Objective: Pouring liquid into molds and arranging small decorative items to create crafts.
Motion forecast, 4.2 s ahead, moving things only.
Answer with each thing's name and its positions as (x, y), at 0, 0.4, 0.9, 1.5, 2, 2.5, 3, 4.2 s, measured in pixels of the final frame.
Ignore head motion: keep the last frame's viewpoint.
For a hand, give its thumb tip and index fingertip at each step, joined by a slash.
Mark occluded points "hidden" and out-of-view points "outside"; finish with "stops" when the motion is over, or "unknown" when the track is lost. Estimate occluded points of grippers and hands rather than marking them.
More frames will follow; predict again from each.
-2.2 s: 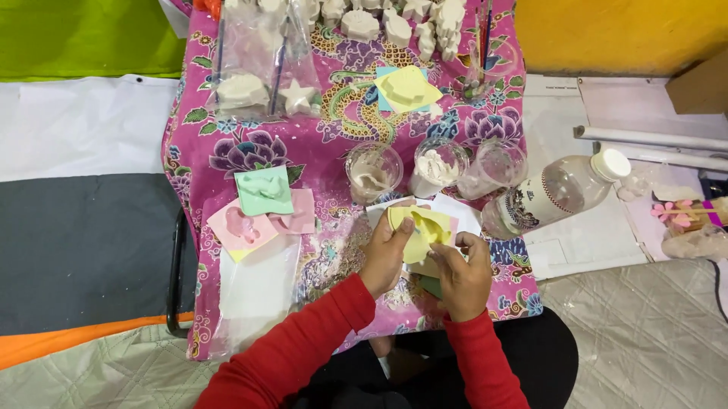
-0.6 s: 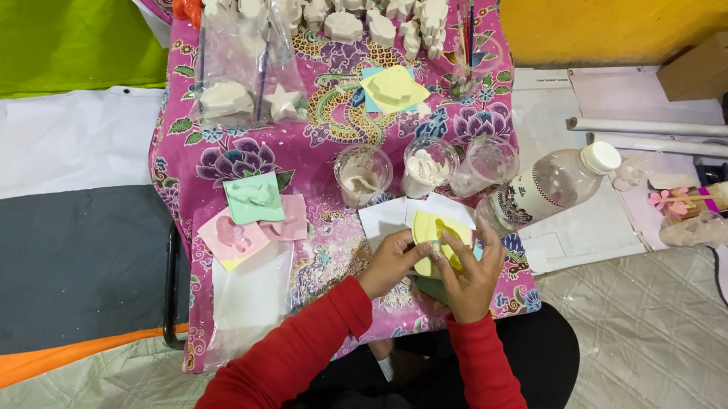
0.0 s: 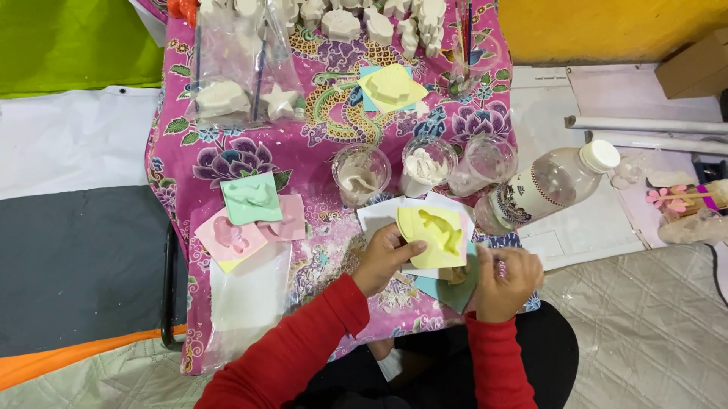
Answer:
yellow silicone mold: (433, 236) (436, 240) (437, 243) (444, 248) (453, 243) (454, 246) (431, 243) (374, 266)
left hand: (430, 242)/(427, 233) (430, 243)/(431, 233) (431, 244)/(432, 234) (433, 253)/(436, 243) (437, 258)/(439, 231) (435, 255)/(435, 219) (427, 240)/(435, 240) (372, 271)/(353, 228)
right hand: (483, 244)/(488, 259) (445, 257)/(446, 250) (481, 254)/(464, 259) (461, 268)/(475, 224) (472, 264)/(477, 259) (476, 260)/(493, 246) (438, 263)/(443, 246) (395, 264)/(405, 236)

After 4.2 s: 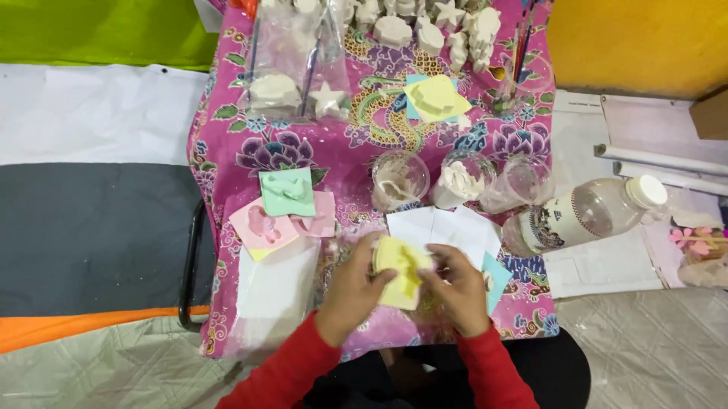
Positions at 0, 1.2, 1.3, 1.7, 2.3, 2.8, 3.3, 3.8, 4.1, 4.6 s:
yellow silicone mold: (400, 272) (355, 246) (356, 246) (354, 249) (355, 257) (388, 253) (383, 250) (381, 250) (388, 253) (497, 285)
clear plastic cup of plaster mix: (399, 182) (400, 185) (404, 185) (398, 200) (319, 207) (329, 216) (329, 216) (334, 217) stops
clear plastic spoon: (398, 191) (401, 196) (405, 197) (398, 210) (323, 225) (330, 233) (330, 233) stops
left hand: (400, 276)/(384, 232) (351, 245)/(324, 216) (351, 247)/(326, 221) (377, 258)/(340, 198) (353, 229)/(303, 181) (359, 240)/(314, 188) (358, 243)/(315, 190) (362, 245)/(320, 193) stops
right hand: (420, 272)/(432, 246) (376, 203)/(407, 178) (376, 203)/(409, 177) (373, 217)/(404, 187) (367, 250)/(375, 228) (402, 257)/(418, 244) (390, 265)/(390, 257) (388, 270)/(392, 258) (393, 262)/(396, 258) (512, 281)/(521, 269)

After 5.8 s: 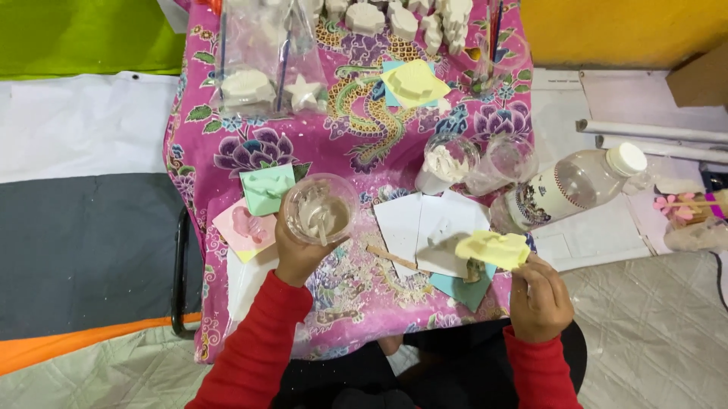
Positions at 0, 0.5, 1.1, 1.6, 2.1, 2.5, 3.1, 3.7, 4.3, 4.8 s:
yellow silicone mold: (494, 249) (384, 228) (339, 211) (347, 224) (328, 231) stops
clear plastic cup of plaster mix: (320, 210) (315, 211) (318, 209) (321, 210) (325, 213) (336, 230) (338, 236) stops
clear plastic spoon: (321, 227) (317, 230) (321, 230) (321, 229) (325, 231) (342, 250) (340, 237) (367, 241) (369, 246) (355, 254)
left hand: (346, 236)/(306, 183) (350, 230)/(296, 182) (349, 229)/(299, 186) (349, 231)/(301, 188) (350, 233)/(302, 195) (361, 247)/(313, 210) (363, 235)/(327, 204) (355, 240)/(338, 214) (354, 236)/(345, 213) (361, 239)/(335, 214)
right hand: (523, 258)/(519, 273) (412, 231)/(421, 225) (375, 209)/(378, 199) (379, 205)/(365, 198) (378, 202)/(372, 190) (350, 274)/(346, 248) (346, 241)/(340, 236) (368, 235)/(357, 233) (373, 235)/(364, 231) (366, 239)/(358, 238)

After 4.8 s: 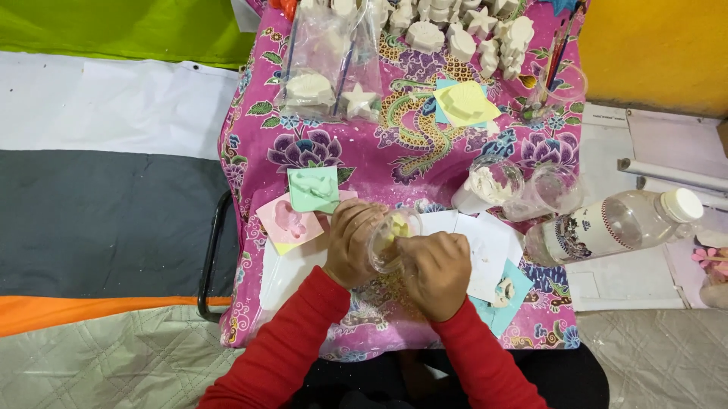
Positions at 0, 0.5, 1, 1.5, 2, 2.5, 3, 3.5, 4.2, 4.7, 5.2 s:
clear plastic cup of plaster mix: (384, 237) (387, 240) (383, 241) (389, 246) (389, 237) (384, 225) (375, 216) (344, 201) (346, 201) (350, 202) (354, 205)
clear plastic spoon: (394, 259) (398, 250) (389, 244) (390, 255) (405, 253) (400, 230) (410, 218) (434, 236) (416, 246) (410, 237) (416, 237)
left hand: (401, 245)/(381, 217) (404, 246)/(379, 218) (412, 255)/(372, 212) (409, 254)/(389, 216) (403, 248)/(397, 223) (399, 233)/(367, 201) (395, 228)/(356, 192) (373, 208)/(321, 178) (375, 209)/(325, 179) (379, 210)/(327, 179) (384, 215)/(335, 180)
right hand: (406, 246)/(399, 244) (413, 239)/(403, 235) (401, 253)/(396, 257) (401, 244)/(400, 249) (412, 243)/(404, 238) (439, 235)/(430, 231) (457, 228)/(449, 221) (480, 250)/(473, 242) (433, 264)/(425, 262) (425, 255)/(419, 255) (445, 256)/(435, 252)

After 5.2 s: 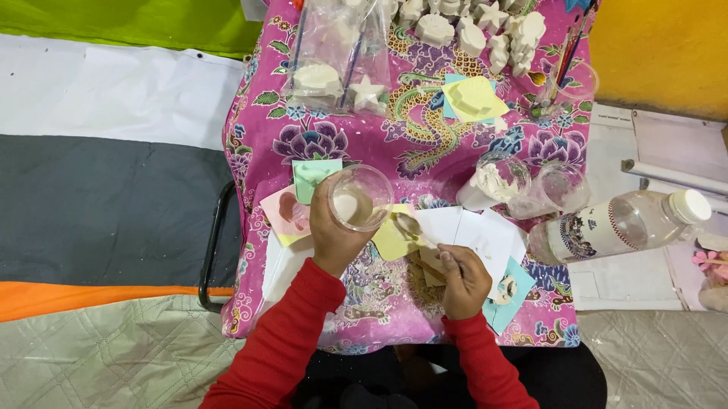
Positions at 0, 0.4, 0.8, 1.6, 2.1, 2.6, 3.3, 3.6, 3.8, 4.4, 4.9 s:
clear plastic cup of plaster mix: (358, 199) (369, 206) (382, 227) (388, 216) (355, 195) (356, 197) (367, 204) (383, 225) (380, 223) (391, 220) (372, 204)
clear plastic spoon: (420, 233) (440, 230) (404, 241) (410, 220) (438, 229) (428, 241) (436, 227) (400, 229) (401, 227) (402, 223) (436, 218)
left hand: (388, 210)/(340, 173) (392, 221)/(350, 183) (403, 243)/(399, 216) (403, 230)/(368, 194) (381, 204)/(335, 170) (386, 207)/(338, 171) (392, 217)/(349, 180) (403, 227)/(380, 196) (406, 236)/(396, 214) (405, 229)/(377, 197) (392, 216)/(349, 185)
right hand: (448, 252)/(438, 248) (480, 261)/(475, 252) (413, 232)/(405, 229) (453, 229)/(444, 225) (488, 246)/(480, 237) (448, 258)/(442, 253) (476, 249)/(471, 240) (419, 241)/(414, 237) (406, 232)/(400, 230) (444, 231)/(435, 226) (489, 236)/(481, 227)

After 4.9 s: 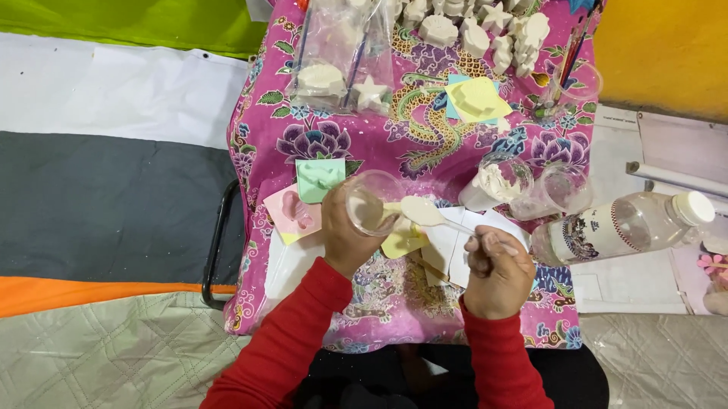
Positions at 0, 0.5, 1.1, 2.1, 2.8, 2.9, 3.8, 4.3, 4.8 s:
clear plastic cup of plaster mix: (374, 203) (362, 198) (366, 201) (393, 226) (346, 191) (347, 191) (366, 204) (384, 226) (393, 226)
clear plastic spoon: (438, 218) (433, 230) (427, 229) (409, 228) (439, 226) (434, 227) (438, 228) (425, 230) (410, 233)
left hand: (394, 216)/(352, 184) (386, 210)/(338, 179) (390, 212)/(342, 177) (410, 235)/(392, 206) (380, 202)/(323, 169) (381, 201)/(323, 169) (399, 217)/(348, 176) (405, 239)/(394, 219) (407, 233)/(388, 206)
right hand: (490, 236)/(483, 227) (466, 244)/(461, 238) (465, 244)/(458, 237) (430, 234)/(424, 229) (485, 242)/(478, 234) (476, 243)/(471, 236) (480, 244)/(471, 236) (410, 245)/(403, 240) (437, 238)/(430, 233)

